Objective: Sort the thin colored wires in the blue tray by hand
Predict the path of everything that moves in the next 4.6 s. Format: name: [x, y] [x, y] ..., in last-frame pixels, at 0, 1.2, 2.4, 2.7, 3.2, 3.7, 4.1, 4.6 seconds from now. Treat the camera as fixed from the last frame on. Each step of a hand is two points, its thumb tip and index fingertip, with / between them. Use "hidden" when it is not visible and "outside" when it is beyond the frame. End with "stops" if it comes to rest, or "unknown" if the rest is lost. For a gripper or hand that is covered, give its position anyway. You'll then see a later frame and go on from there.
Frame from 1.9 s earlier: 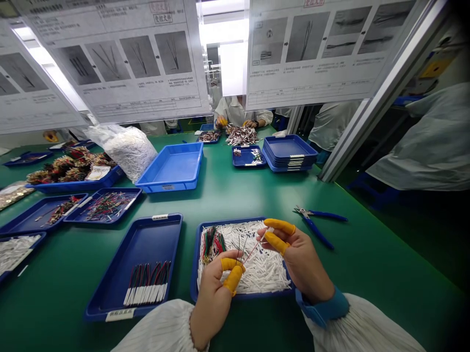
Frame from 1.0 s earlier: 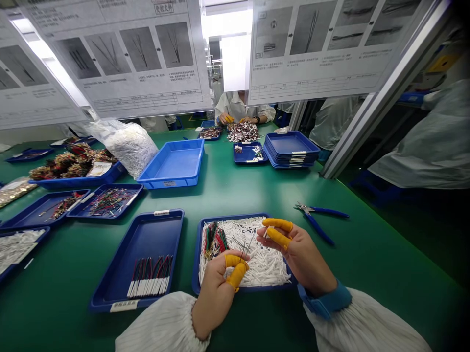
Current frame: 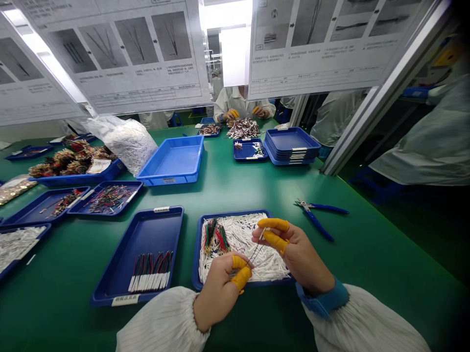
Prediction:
left hand: [247, 272]/[256, 275] [247, 263]/[254, 264] [253, 268]/[255, 271] [254, 269]/[255, 277] [255, 269]/[252, 276] [252, 265]/[256, 281] [254, 267]/[256, 278] [253, 270]/[256, 274]
right hand: [264, 230]/[259, 225] [257, 242]/[249, 224] [246, 255]/[250, 257] [247, 254]/[246, 251] [246, 254]/[245, 250] [247, 254]/[244, 258] [251, 258]/[251, 263] [252, 262]/[253, 267]

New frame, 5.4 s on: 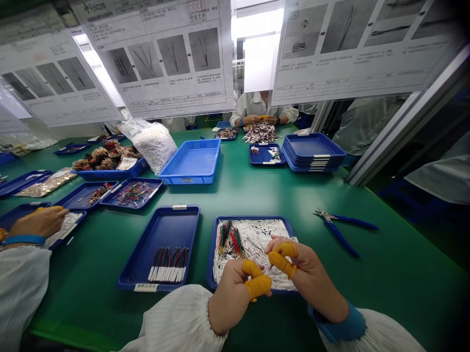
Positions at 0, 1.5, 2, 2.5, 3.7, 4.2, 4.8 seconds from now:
thin red, black and green wire bundle: [267, 267] [153, 269] hidden hidden hidden hidden hidden
thin red, black and green wire bundle: hidden hidden [264, 249] [259, 253] [262, 258] [265, 255] [268, 260]
left hand: [272, 280]/[272, 291] [144, 270]/[155, 262] [232, 255]/[238, 249] [257, 256]/[260, 257] [270, 270]/[272, 278] [270, 272]/[274, 282] [274, 283]/[278, 297]
right hand: [273, 257]/[272, 263] [276, 266]/[261, 266] [271, 252]/[267, 247] [264, 259]/[262, 254] [273, 248]/[272, 245] [276, 243]/[276, 241] [277, 250]/[274, 250]

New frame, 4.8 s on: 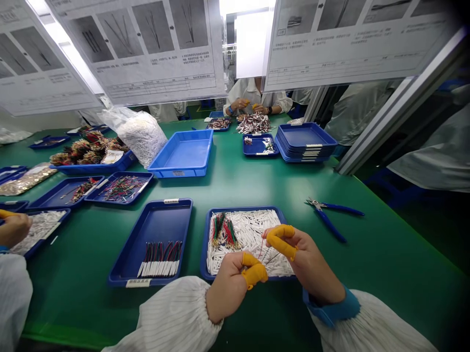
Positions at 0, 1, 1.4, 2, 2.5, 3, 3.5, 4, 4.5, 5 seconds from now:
thin red, black and green wire bundle: [260, 250] [247, 240] [248, 241] [250, 242] [253, 242] [255, 243] [255, 245] [259, 248] stops
left hand: [266, 272]/[270, 285] [252, 252]/[255, 259] [251, 250]/[256, 254] [254, 253]/[258, 246] [255, 254]/[258, 251] [255, 257]/[261, 255] [256, 258]/[262, 256] [260, 265]/[266, 268] [260, 266]/[266, 271] [262, 267]/[267, 274]
right hand: [269, 240]/[266, 240] [266, 248]/[255, 248] [261, 240]/[258, 237] [258, 241]/[257, 231] [278, 224]/[278, 218] [281, 222]/[282, 215] [267, 238]/[265, 224] [281, 222]/[282, 212] [281, 225]/[282, 215] [269, 244]/[265, 229]

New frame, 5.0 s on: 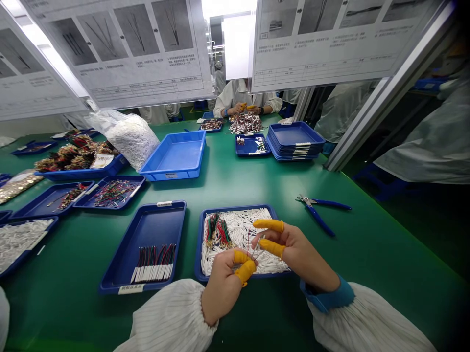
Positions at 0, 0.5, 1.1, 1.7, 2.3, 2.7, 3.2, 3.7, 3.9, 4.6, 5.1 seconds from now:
left hand: [254, 265]/[259, 272] [261, 270]/[260, 283] [260, 272]/[260, 285] [261, 273]/[262, 284] [253, 259]/[260, 259] [254, 260]/[257, 268] [256, 265]/[256, 259] [260, 267]/[260, 273] [260, 269]/[260, 276] [259, 268]/[256, 269] [264, 271]/[262, 271]
right hand: [260, 242]/[256, 227] [269, 225]/[268, 215] [269, 226]/[269, 214] [259, 240]/[256, 229] [254, 244]/[251, 246] [250, 255]/[251, 255] [253, 247]/[252, 245] [251, 251]/[248, 247] [249, 255]/[249, 255] [248, 257]/[249, 257] [247, 259]/[246, 256]

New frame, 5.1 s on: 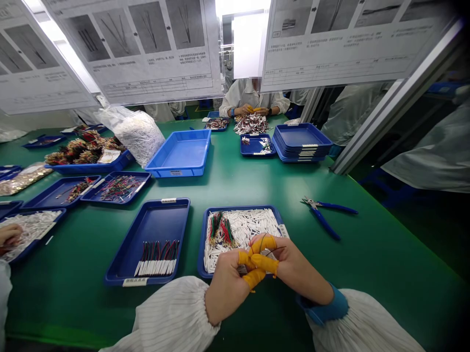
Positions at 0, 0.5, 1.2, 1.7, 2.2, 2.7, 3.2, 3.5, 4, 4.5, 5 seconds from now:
thin red, black and green wire bundle: [254, 254] [256, 253] [261, 256] [261, 256] [252, 253] [133, 269] [137, 264] [137, 263] hidden hidden hidden
thin red, black and green wire bundle: hidden hidden hidden hidden hidden hidden hidden [228, 234] [249, 231] [250, 240] [250, 244]
left hand: [268, 271]/[265, 271] [253, 264]/[261, 265] [253, 266]/[261, 273] [255, 265]/[260, 269] [244, 266]/[245, 262] [122, 277]/[126, 277] [124, 270]/[138, 256] [130, 262]/[138, 254] [240, 256]/[245, 252] [253, 254]/[257, 264] [251, 259]/[255, 273]
right hand: [251, 258]/[250, 255] [255, 248]/[255, 251] [260, 247]/[263, 258] [263, 240]/[267, 254] [267, 246]/[263, 248] [260, 254]/[253, 252] [246, 243]/[241, 237] [235, 242]/[230, 239] [251, 231]/[248, 219] [252, 233]/[254, 232] [257, 228]/[257, 230]

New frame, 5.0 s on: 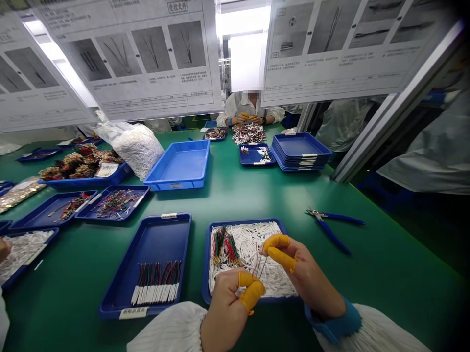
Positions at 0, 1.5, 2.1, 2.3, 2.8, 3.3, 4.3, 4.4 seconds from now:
thin red, black and green wire bundle: [259, 266] [253, 260] [251, 257] [249, 259] [253, 261] [256, 266] [261, 262] [261, 262]
left hand: [262, 283]/[267, 299] [252, 278]/[257, 289] [251, 277]/[258, 277] [253, 273]/[259, 269] [253, 276]/[256, 262] [256, 280]/[268, 273] [255, 280]/[262, 269] [255, 280]/[262, 269]
right hand: [267, 249]/[266, 250] [269, 263]/[259, 267] [264, 255]/[261, 257] [261, 257]/[258, 257] [260, 255]/[256, 250] [259, 260]/[253, 245] [275, 239]/[275, 230] [270, 243]/[271, 234]

